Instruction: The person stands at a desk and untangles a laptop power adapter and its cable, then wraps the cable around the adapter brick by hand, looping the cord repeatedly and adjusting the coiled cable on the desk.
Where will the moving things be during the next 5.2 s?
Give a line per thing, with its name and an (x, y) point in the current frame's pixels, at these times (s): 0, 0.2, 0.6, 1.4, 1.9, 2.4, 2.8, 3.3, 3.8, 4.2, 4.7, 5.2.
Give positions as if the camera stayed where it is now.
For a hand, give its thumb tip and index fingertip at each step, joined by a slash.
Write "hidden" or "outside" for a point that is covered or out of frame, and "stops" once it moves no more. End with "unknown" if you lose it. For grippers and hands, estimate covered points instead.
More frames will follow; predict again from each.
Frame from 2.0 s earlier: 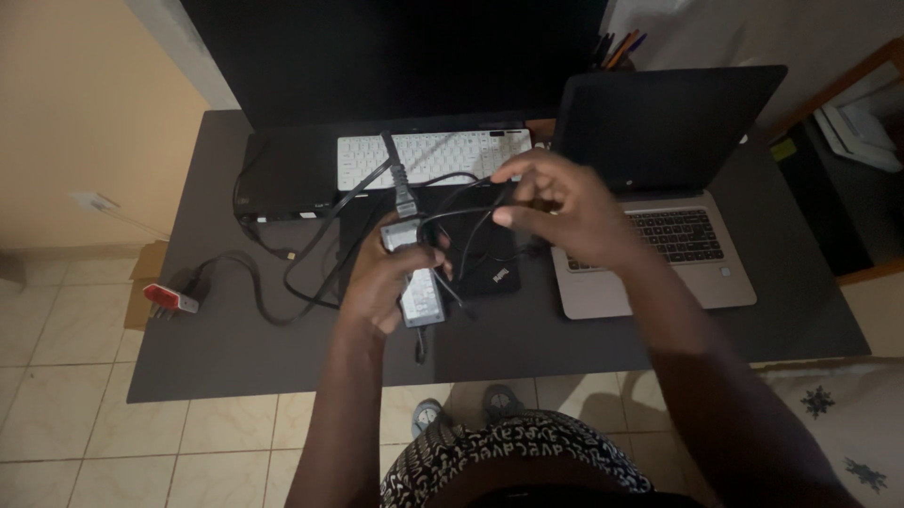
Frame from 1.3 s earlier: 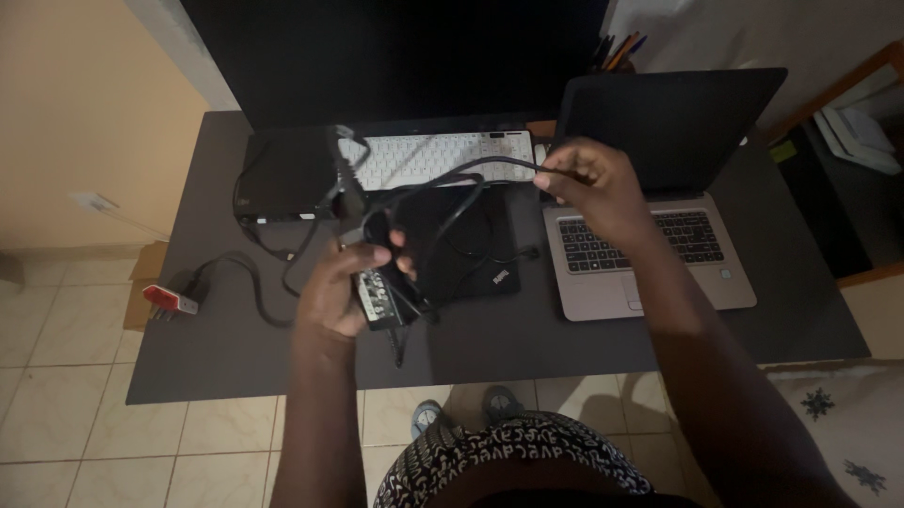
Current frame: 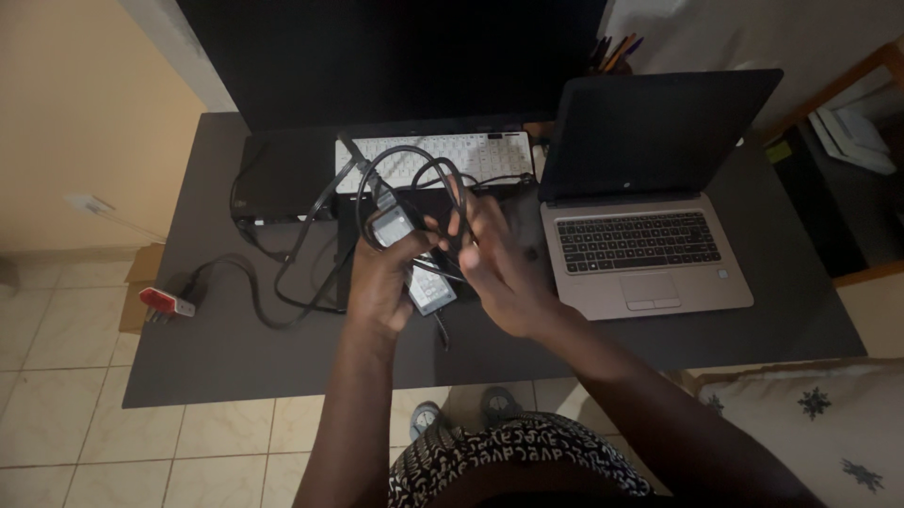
black laptop power adapter with cable: (414, 258) (421, 260) (431, 257) (420, 259) (435, 274) (428, 271) (428, 271) (423, 264) (356, 237) (312, 226) (278, 227) (282, 217)
left hand: (431, 241)/(427, 222) (433, 234)/(422, 211) (392, 209)/(424, 207) (383, 201)/(404, 202) (442, 222)/(444, 215) (440, 233)/(433, 207) (445, 242)/(425, 194) (433, 229)/(419, 205) (360, 196)/(364, 184) (297, 188)/(308, 178) (254, 188)/(261, 179) (259, 184)/(255, 176)
right hand: (467, 253)/(451, 190) (454, 233)/(441, 194) (429, 244)/(436, 197) (459, 225)/(447, 194) (482, 191)/(471, 175) (470, 221)/(441, 188) (462, 226)/(451, 216) (451, 235)/(457, 221) (456, 243)/(460, 228) (488, 228)/(488, 223) (524, 195)/(527, 191) (519, 168)/(513, 143)

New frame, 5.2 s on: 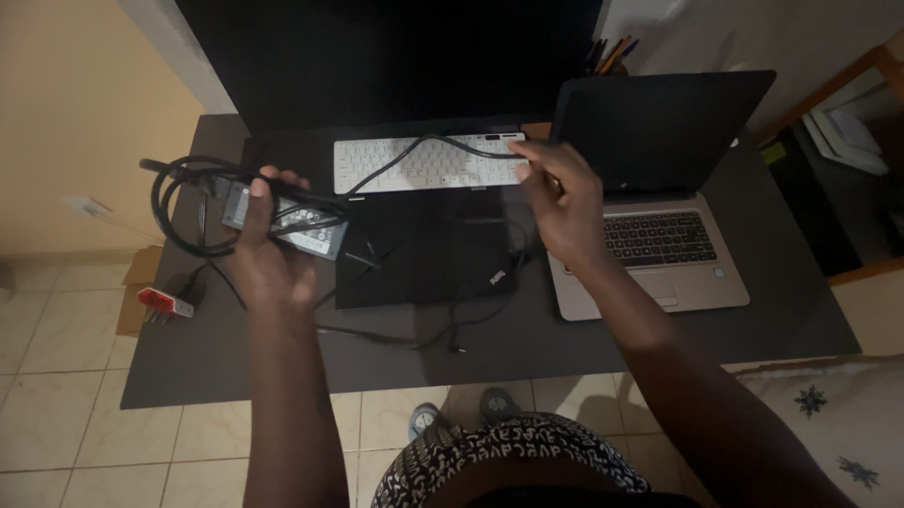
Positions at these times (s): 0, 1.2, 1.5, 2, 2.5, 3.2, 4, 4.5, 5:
black laptop power adapter with cable: (285, 219) (359, 214) (350, 214) (354, 219) (429, 231) (441, 239) (350, 201) (391, 207) (432, 226)
left hand: (262, 187)/(258, 179) (370, 186)/(329, 172) (351, 184)/(305, 171) (354, 182)/(330, 174) (446, 202)/(403, 167) (467, 221)/(427, 178) (343, 164)/(310, 156) (394, 177)/(336, 156) (433, 182)/(407, 155)
right hand: (519, 170)/(513, 146) (464, 241)/(462, 227) (489, 236)/(483, 225) (486, 217)/(468, 200) (447, 190)/(446, 185) (457, 175)/(456, 143) (490, 199)/(491, 189) (444, 264)/(445, 254) (434, 213)/(442, 219)

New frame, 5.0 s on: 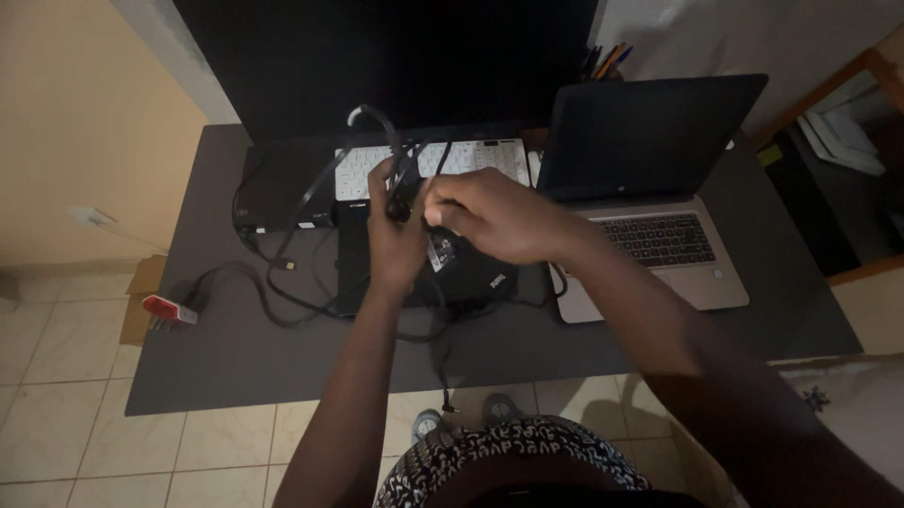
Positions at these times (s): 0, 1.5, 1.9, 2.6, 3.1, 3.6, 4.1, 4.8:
black laptop power adapter with cable: (428, 230) (432, 234) (443, 234) (449, 253) (432, 246) (413, 238) (392, 225) (403, 229)
left hand: (429, 186)/(403, 161) (444, 212)/(419, 180) (456, 235)/(454, 198) (460, 234)/(447, 206) (463, 218)/(450, 201) (411, 195)/(405, 174) (385, 190)/(375, 175) (405, 207)/(385, 172)
right hand: (428, 216)/(437, 222) (448, 224)/(446, 213) (442, 224)/(438, 214) (434, 236)/(440, 224) (469, 163)/(482, 161) (480, 195)/(445, 164) (464, 226)/(433, 183) (457, 214)/(428, 198)

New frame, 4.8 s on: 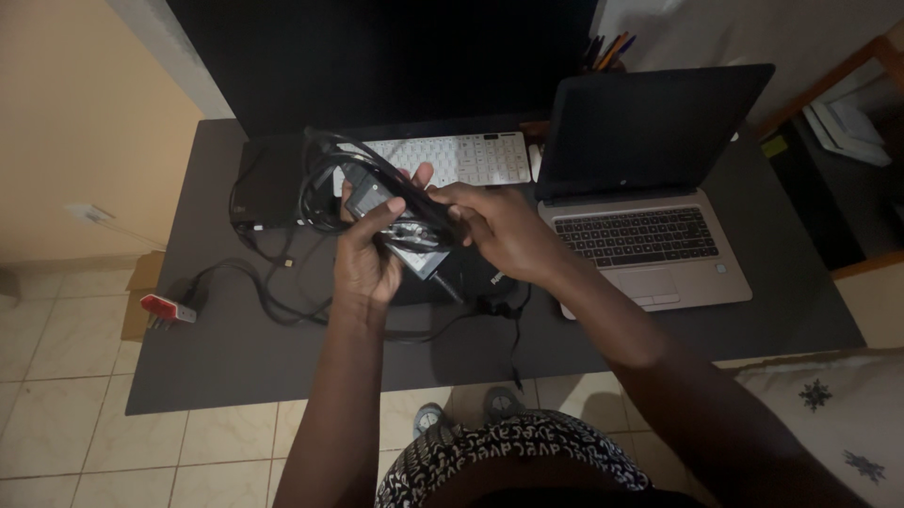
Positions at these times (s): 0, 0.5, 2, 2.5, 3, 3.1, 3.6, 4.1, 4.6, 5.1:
black laptop power adapter with cable: (400, 226) (343, 198) (397, 230) (443, 260) (452, 274) (449, 278) (443, 283) (446, 286) (416, 275) (429, 268)
left hand: (402, 203)/(381, 168) (336, 167)/(327, 147) (411, 205)/(378, 167) (446, 212)/(439, 187) (494, 268)/(468, 204) (489, 272)/(473, 219) (475, 259)/(479, 229) (474, 244)/(472, 222) (399, 208)/(417, 211) (405, 215)/(409, 212)
right hand: (455, 210)/(425, 194) (466, 205)/(458, 197) (463, 250)/(461, 235) (449, 240)/(441, 227) (450, 244)/(425, 193) (455, 251)/(440, 213) (455, 253)/(470, 232) (450, 212)/(467, 212) (478, 176)/(499, 186) (474, 177)/(488, 181)

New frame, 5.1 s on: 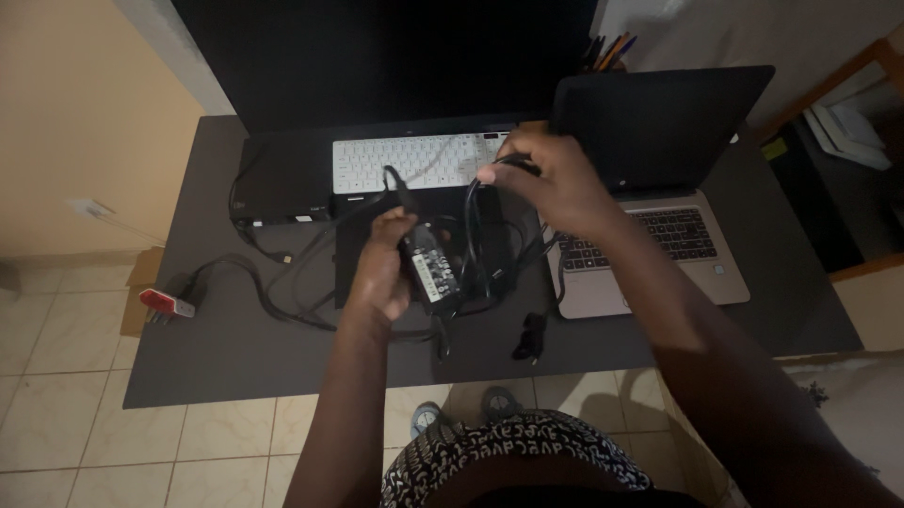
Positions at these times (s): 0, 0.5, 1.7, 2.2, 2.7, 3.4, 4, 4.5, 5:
black laptop power adapter with cable: (431, 267) (449, 274) (464, 300) (462, 299) (438, 297) (433, 302) (426, 310) (418, 315) (417, 317)
left hand: (408, 214)/(411, 210) (423, 203)/(453, 203) (489, 244)/(492, 222) (488, 223)/(483, 236) (401, 192)/(411, 230) (379, 196)/(397, 232) (395, 204)/(401, 242) (413, 214)/(415, 246) (414, 217)/(414, 251)
right hand: (478, 176)/(491, 181) (462, 208)/(481, 204) (465, 176)/(472, 184) (459, 180)/(464, 192) (515, 157)/(501, 178) (493, 274)/(500, 254) (506, 236)/(498, 221) (524, 211)/(507, 199) (528, 198)/(518, 191)

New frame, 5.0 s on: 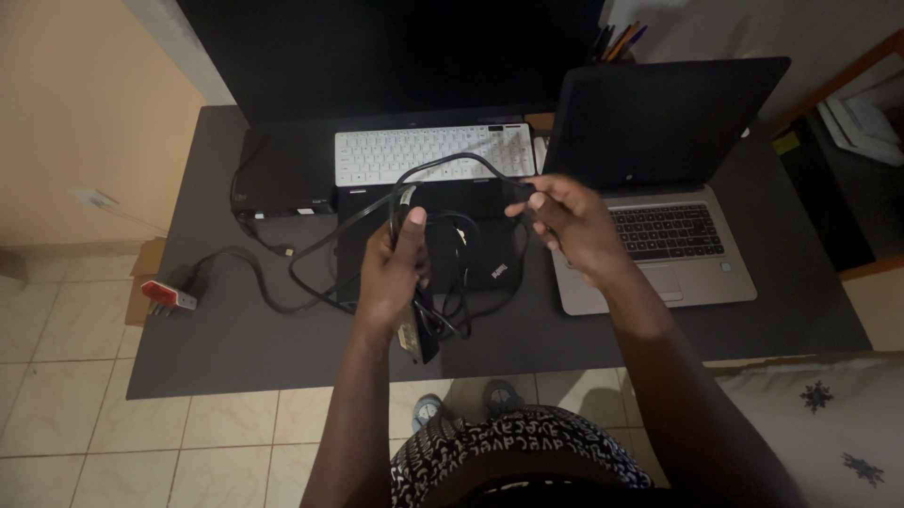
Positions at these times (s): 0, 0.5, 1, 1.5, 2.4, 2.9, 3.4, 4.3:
black laptop power adapter with cable: (420, 313) (421, 317) (425, 321) (433, 321) (441, 319) (448, 310) (457, 306) (463, 303)
left hand: (418, 212)/(417, 246) (429, 217)/(429, 249) (456, 229)/(454, 252) (477, 237)/(485, 231) (494, 241)/(491, 256) (470, 218)/(471, 246) (428, 198)/(462, 239) (460, 199)/(489, 243)
right hand: (532, 193)/(523, 186) (529, 194)/(517, 207) (520, 195)/(511, 182) (506, 216)/(487, 192) (500, 212)/(497, 198) (496, 220)/(483, 197) (498, 212)/(491, 211) (517, 175)/(502, 207)

